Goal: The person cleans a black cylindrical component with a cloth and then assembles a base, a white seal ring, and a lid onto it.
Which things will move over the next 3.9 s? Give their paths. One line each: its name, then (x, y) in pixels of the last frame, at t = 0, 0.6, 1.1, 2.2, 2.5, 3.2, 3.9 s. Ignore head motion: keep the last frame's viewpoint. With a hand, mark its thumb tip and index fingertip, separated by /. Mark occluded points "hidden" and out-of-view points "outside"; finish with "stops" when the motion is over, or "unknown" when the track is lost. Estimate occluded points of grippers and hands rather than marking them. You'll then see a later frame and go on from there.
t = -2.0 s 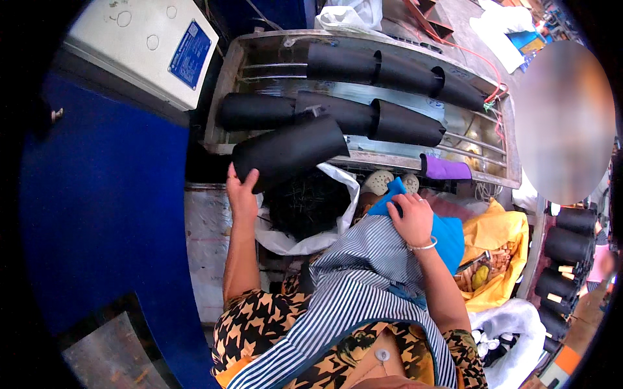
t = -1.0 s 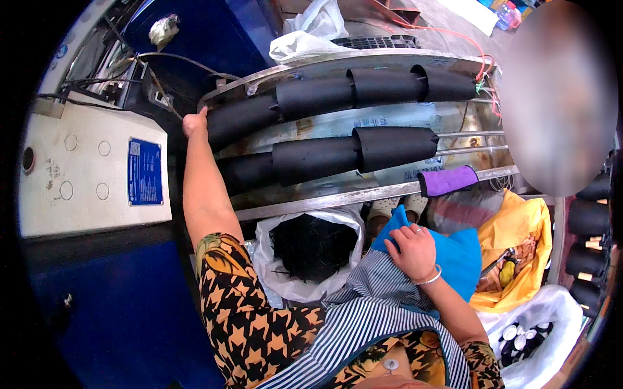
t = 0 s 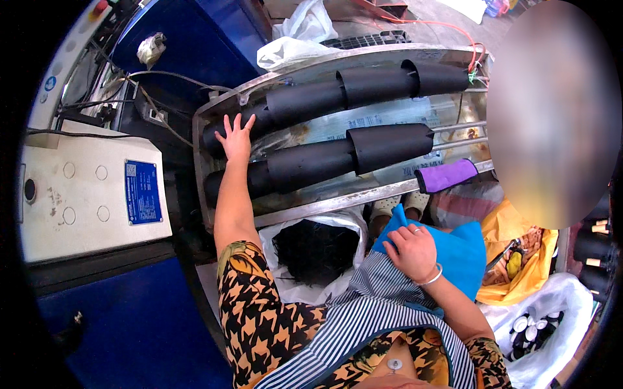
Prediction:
black cylindrical jug shell: (390, 147) (391, 141) (407, 123) (402, 193) (403, 180) (535, 251) (519, 266)
yellow and black cloth: (515, 263) hidden hidden hidden hidden (521, 274) (533, 250)
left hand: (242, 137)/(253, 117) (414, 143)/(423, 135) (411, 99)/(411, 86) (392, 167)/(378, 152) (413, 134)/(392, 104) (493, 268)/(504, 258) (477, 306)/(487, 306)
right hand: (388, 245)/(396, 241) (385, 243)/(392, 239) (400, 241)/(407, 239) (515, 243)/(520, 239) (513, 245)/(516, 243) (506, 295)/(518, 283) (539, 247)/(528, 229)

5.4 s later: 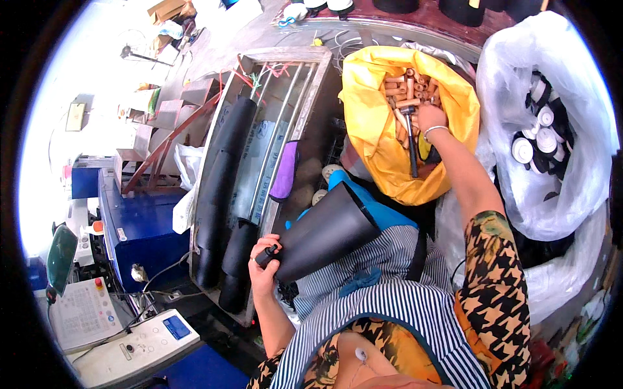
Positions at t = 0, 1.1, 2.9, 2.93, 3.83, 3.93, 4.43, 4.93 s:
black cylindrical jug shell: (324, 233) (325, 248) (343, 236) (344, 238) (288, 247) (295, 244) (308, 242) (308, 246)
wooden handle grip: hidden (303, 259) (299, 247) (300, 248) (247, 263) (255, 258) (257, 250) (276, 268)
round black base: hidden hidden hidden hidden (367, 193) (365, 195) (352, 220) (376, 198)
left hand: (281, 266)/(274, 252) (275, 268)/(287, 261) (298, 259)/(282, 251) (298, 260)/(282, 252) (249, 276)/(241, 274) (255, 272)/(245, 270) (253, 268)/(247, 258) (275, 290)/(247, 278)
right hand: (416, 112)/(418, 110) (325, 253)/(309, 244) (533, 230)/(535, 228) (530, 227)/(533, 224) (369, 218)/(365, 198) (370, 206)/(367, 188) (368, 251)/(353, 210) (391, 194)/(380, 166)

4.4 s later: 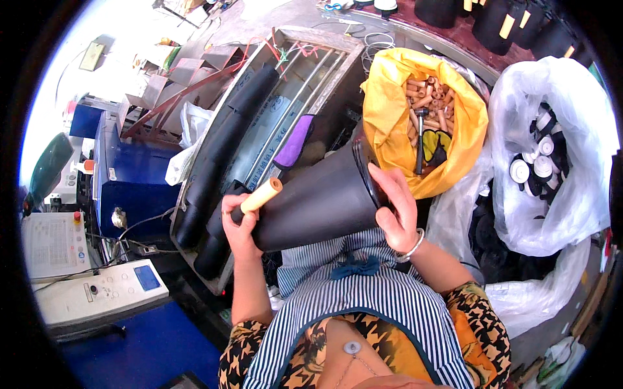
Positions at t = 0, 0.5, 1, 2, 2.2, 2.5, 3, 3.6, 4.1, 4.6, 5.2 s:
black cylindrical jug shell: (313, 199) (332, 200) (326, 218) (385, 186) (390, 193) (338, 190) (363, 174) (352, 152) (334, 156) (341, 158) (339, 137)
wooden handle grip: (261, 195) (286, 214) (262, 178) (350, 215) (399, 249) (305, 180) (334, 207) (342, 191) (321, 193) (325, 195) (338, 198)
round black base: (370, 177) (392, 168) (385, 204) (403, 167) (402, 171) (371, 154) (321, 130) (307, 142) (300, 146) (298, 149) (257, 121)
black lid with white seal: hidden hidden hidden hidden hidden hidden (556, 170) (428, 169) (334, 178) (387, 168) (426, 164)
left hand: (252, 212)/(246, 203) (275, 234)/(248, 216) (242, 190)/(245, 186) (309, 225)/(297, 215) (336, 250)/(346, 251) (283, 194)/(293, 196) (325, 219)/(326, 212) (353, 188)/(363, 187) (344, 188)/(358, 185) (343, 187)/(358, 186) (350, 192)/(345, 184)
right hand: (379, 209)/(372, 169) (407, 166)/(399, 142) (394, 266)/(378, 217) (416, 163)/(394, 147) (403, 150)/(386, 152) (493, 164)/(505, 152) (537, 170)/(552, 161) (396, 189)/(408, 145) (401, 186)/(383, 166) (390, 190)/(421, 146) (387, 172)/(404, 150)

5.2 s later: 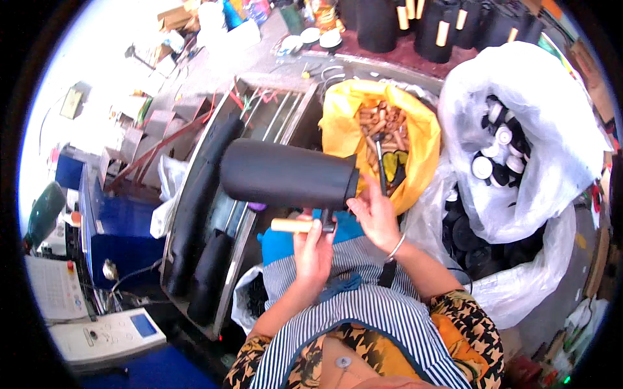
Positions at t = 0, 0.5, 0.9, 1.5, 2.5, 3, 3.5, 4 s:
black cylindrical jug shell: (289, 175) (327, 112) (439, 44) (432, 32) (414, 23) stops
wooden handle grip: (292, 226) (325, 182) (422, 72) (455, 36) (429, 24) stops
round black base: (226, 169) (239, 94) (427, 76) (427, 60) (421, 45) stops
black lid with white seal: (354, 183) (445, 151) (452, 13) outside outside stops
left hand: (316, 223)/(311, 216) (332, 199)/(317, 168) (342, 208)/(339, 209) (331, 207)/(331, 207) (344, 205)/(342, 203) (345, 207)/(341, 205) (323, 210)/(333, 199) (305, 194)/(324, 184)
right hand: (347, 199)/(361, 175) (351, 189)/(352, 171) (453, 53)/(460, 59) (445, 27)/(456, 32) (274, 257)/(272, 247) (287, 240)/(288, 231) (300, 220)/(309, 210) (309, 213)/(316, 207)

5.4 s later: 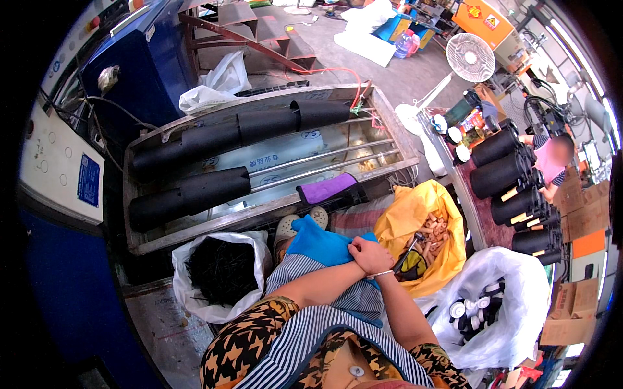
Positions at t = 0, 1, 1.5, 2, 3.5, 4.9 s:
left hand: (374, 228)/(387, 236) (399, 257)/(393, 249) (398, 260)/(393, 249) (396, 260)/(392, 250) (169, 269)/(168, 271) (151, 296)/(157, 293)

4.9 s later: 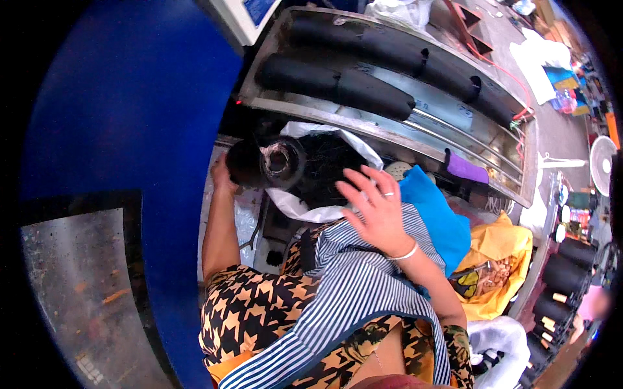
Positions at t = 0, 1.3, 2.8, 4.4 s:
black cylindrical jug shell: (265, 162) (433, 137) (469, 134) (469, 134)
left hand: (224, 150)/(233, 150) (380, 105)/(393, 107) (389, 69)/(396, 55) (392, 70)/(382, 48)
right hand: (351, 212)/(346, 185) (428, 212)/(431, 210) (434, 219)/(437, 218) (461, 275)/(463, 276)

